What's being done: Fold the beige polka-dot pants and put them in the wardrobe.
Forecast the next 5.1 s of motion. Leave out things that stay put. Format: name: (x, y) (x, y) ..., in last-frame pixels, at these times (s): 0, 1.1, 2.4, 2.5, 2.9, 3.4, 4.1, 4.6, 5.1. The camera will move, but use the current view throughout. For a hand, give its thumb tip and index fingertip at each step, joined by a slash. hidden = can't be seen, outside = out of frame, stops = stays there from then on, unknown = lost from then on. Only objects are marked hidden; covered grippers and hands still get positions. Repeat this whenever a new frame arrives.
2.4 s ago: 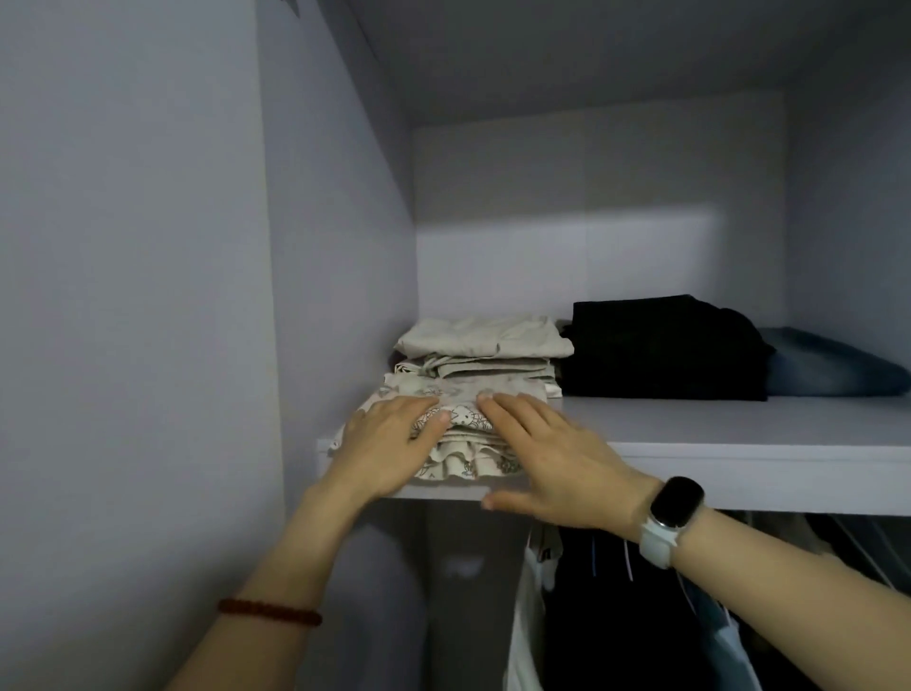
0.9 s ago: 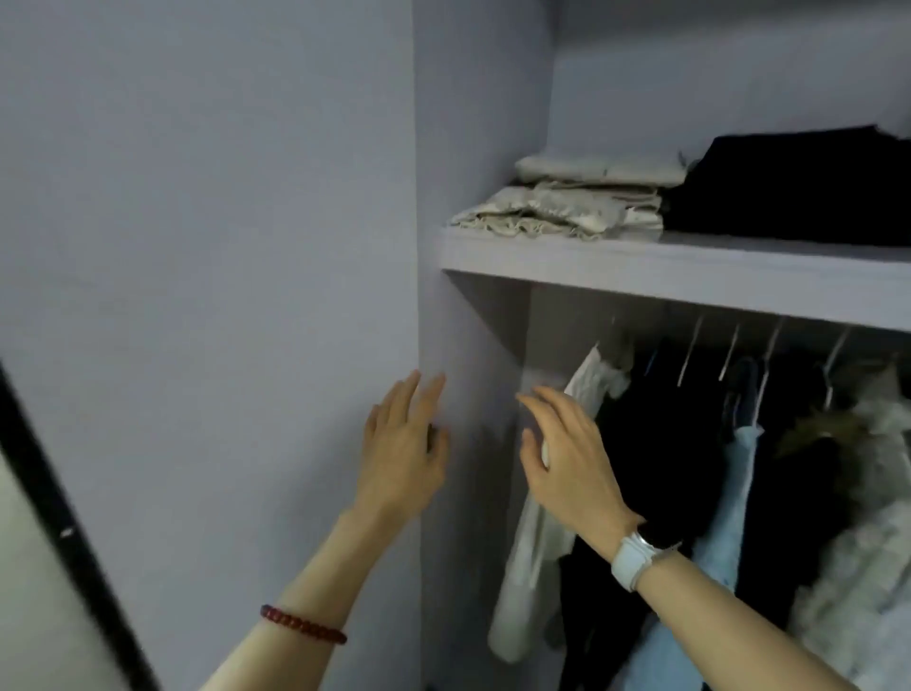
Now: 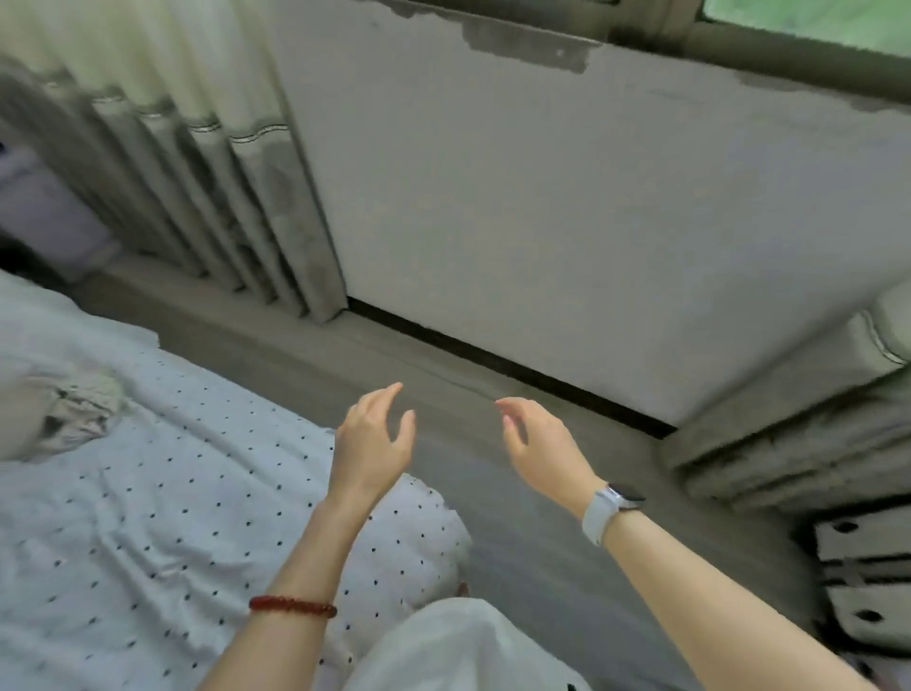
beige polka-dot pants: (54, 415) (54, 415) outside outside outside outside (205, 327) (270, 247) outside
left hand: (408, 408)/(399, 377) (69, 299)/(52, 306) outside outside outside outside (245, 191)/(255, 199) outside outside
right hand: (506, 414)/(496, 395) (156, 240)/(142, 255) outside outside outside outside (175, 187)/(186, 200) (131, 35)/(138, 35) outside

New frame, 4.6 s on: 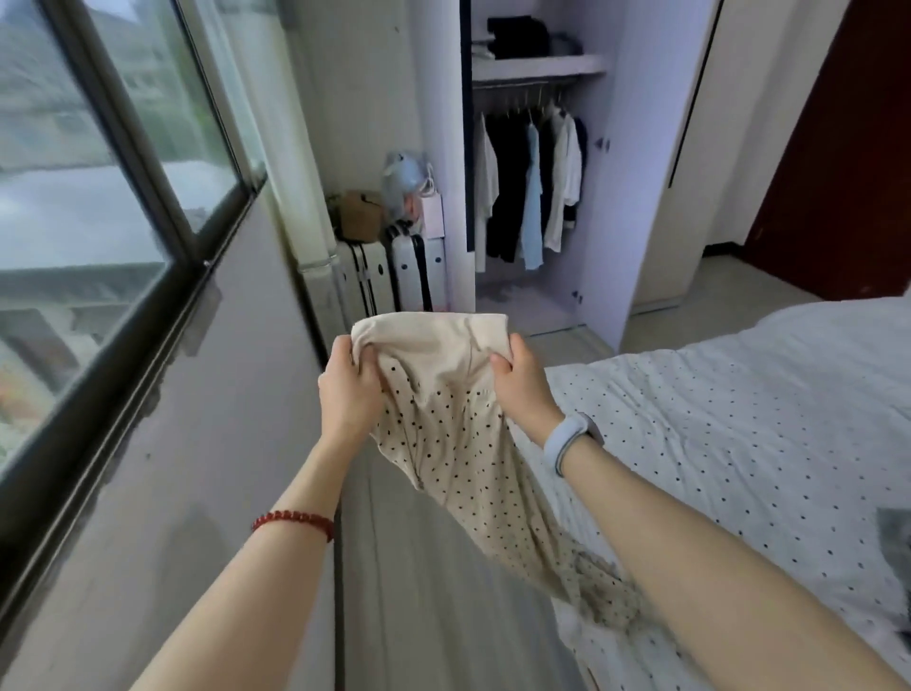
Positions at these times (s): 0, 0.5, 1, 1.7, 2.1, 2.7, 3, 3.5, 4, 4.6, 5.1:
beige polka-dot pants: (477, 477) (480, 223) (460, 329) (522, 421) (560, 455) (526, 519) (510, 508) (484, 457) (641, 247) (802, 307) (786, 398)
left hand: (364, 342)/(369, 356) outside (393, 131)/(410, 135) (403, 221)/(418, 241) (482, 263)/(519, 244) (468, 338)/(507, 337) (431, 350)/(448, 347) (376, 284)/(399, 260) (574, 62)/(603, 29) (790, 189)/(813, 186) (810, 323)/(815, 311)
right hand: (497, 352)/(491, 356) outside (578, 138)/(562, 158) (669, 213)/(647, 204) (677, 299)/(660, 282) (604, 502)/(636, 497) (639, 423)/(673, 436) (580, 334)/(592, 332) (827, 83)/(827, 63) outside outside

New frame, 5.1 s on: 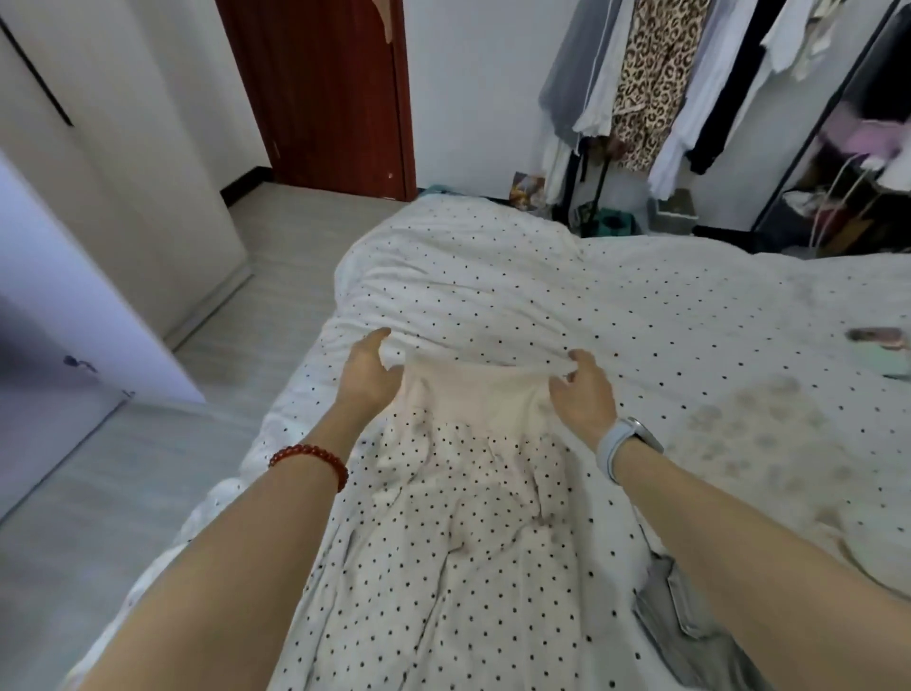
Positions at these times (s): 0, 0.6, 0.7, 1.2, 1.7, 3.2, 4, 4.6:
beige polka-dot pants: (455, 549) outside outside outside outside outside outside outside
left hand: (395, 362)/(386, 329) outside outside outside outside outside outside outside
right hand: (556, 374)/(566, 353) outside outside outside outside outside outside outside

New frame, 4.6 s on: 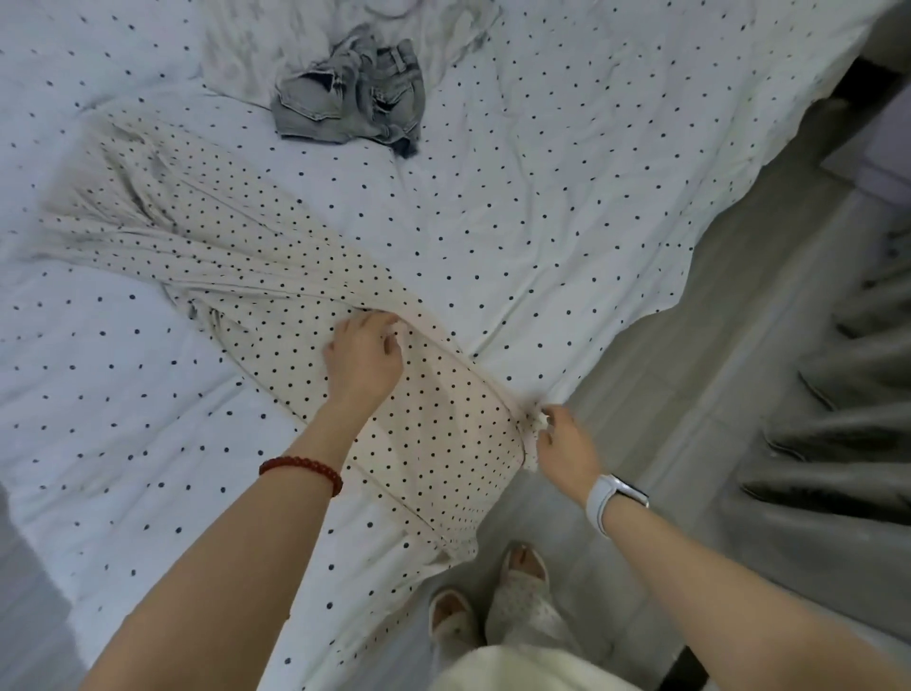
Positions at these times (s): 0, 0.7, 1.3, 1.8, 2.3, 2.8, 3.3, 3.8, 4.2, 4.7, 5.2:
beige polka-dot pants: (313, 313) (256, 303) (187, 243) (228, 233) (203, 218) (195, 217) (91, 157) outside outside (76, 188) (252, 323)
left hand: (384, 331)/(392, 311) (141, 282)/(125, 257) outside (92, 142)/(69, 147) (68, 132)/(51, 124) (50, 142)/(54, 142) outside outside outside outside (250, 364)/(264, 337)
right hand: (544, 431)/(541, 409) (238, 286)/(232, 248) (103, 181)/(113, 178) (188, 121)/(205, 122) (131, 88)/(125, 86) (70, 114)/(113, 121) outside outside outside outside (344, 286)/(320, 275)

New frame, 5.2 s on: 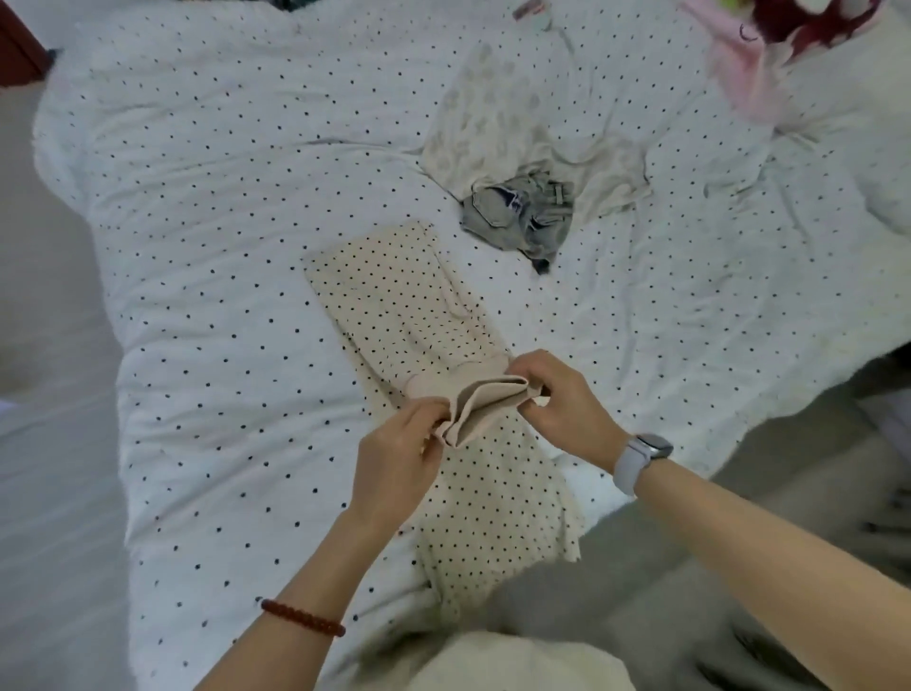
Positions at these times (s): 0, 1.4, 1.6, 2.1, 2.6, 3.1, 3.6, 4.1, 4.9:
beige polka-dot pants: (444, 399) (443, 422) (442, 404) (431, 384) (404, 289) (430, 341) (440, 390) stops
left hand: (435, 431)/(450, 415) (398, 408)/(373, 380) (380, 333)/(354, 307) (359, 308)/(350, 307) (300, 166)/(296, 173) (349, 278)/(348, 270) (412, 481)/(427, 465) (362, 343)/(346, 357) (333, 328)/(327, 336)
right hand: (517, 400)/(505, 386) (464, 394)/(456, 376) (427, 318)/(427, 306) (420, 282)/(416, 272) (400, 140)/(408, 143) (455, 250)/(459, 245) (525, 430)/(515, 425) (475, 312)/(479, 311) (485, 275)/(481, 271)

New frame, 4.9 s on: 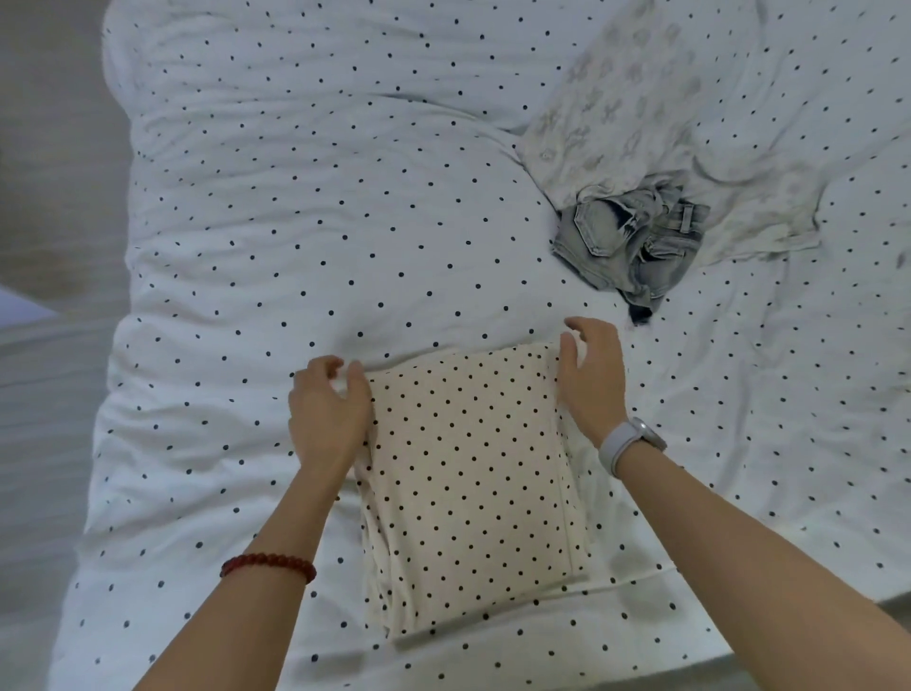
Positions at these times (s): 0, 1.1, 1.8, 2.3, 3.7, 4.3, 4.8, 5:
beige polka-dot pants: (470, 484) (479, 483) outside hidden hidden hidden hidden hidden
left hand: (351, 360)/(344, 362) (406, 435)/(381, 438) outside unknown
right hand: (568, 332)/(563, 321) (531, 416)/(552, 401) outside unknown

